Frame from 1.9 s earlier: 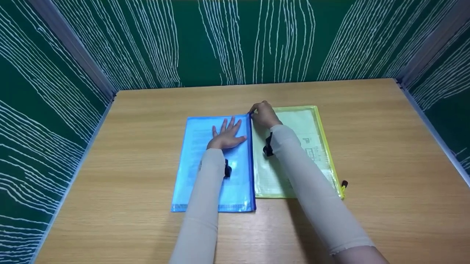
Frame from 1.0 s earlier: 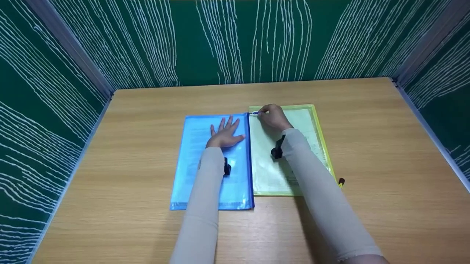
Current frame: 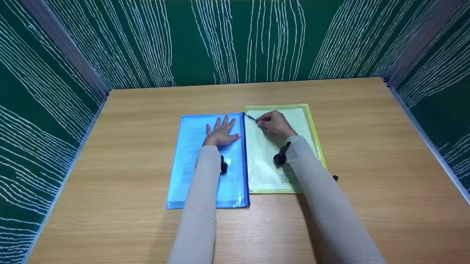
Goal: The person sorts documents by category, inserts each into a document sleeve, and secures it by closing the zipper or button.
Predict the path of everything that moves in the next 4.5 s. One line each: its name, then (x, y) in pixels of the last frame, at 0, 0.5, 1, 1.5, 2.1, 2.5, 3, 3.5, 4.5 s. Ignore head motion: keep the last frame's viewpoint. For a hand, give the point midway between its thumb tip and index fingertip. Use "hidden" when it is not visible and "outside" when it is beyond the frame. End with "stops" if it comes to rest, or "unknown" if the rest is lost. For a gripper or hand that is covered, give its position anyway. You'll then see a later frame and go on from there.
right hand: (267, 121) (265, 124) (266, 125) (266, 126) (265, 125) (265, 126) (267, 127) (267, 129) (266, 132)

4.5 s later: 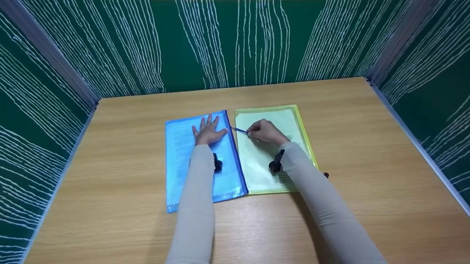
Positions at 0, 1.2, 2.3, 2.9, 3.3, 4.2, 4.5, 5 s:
right hand: (257, 133) (259, 137) (262, 144) (262, 145) (264, 147) (267, 155) (266, 156) (269, 162)

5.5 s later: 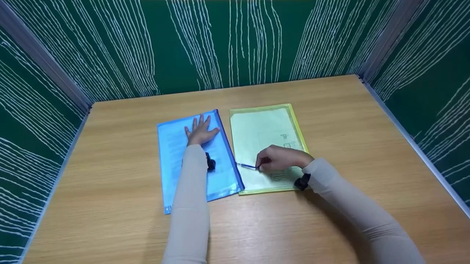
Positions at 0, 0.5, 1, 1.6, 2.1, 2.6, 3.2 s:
right hand: (268, 168) (272, 174) (276, 180) (277, 183) (280, 188) (279, 187) (279, 183)

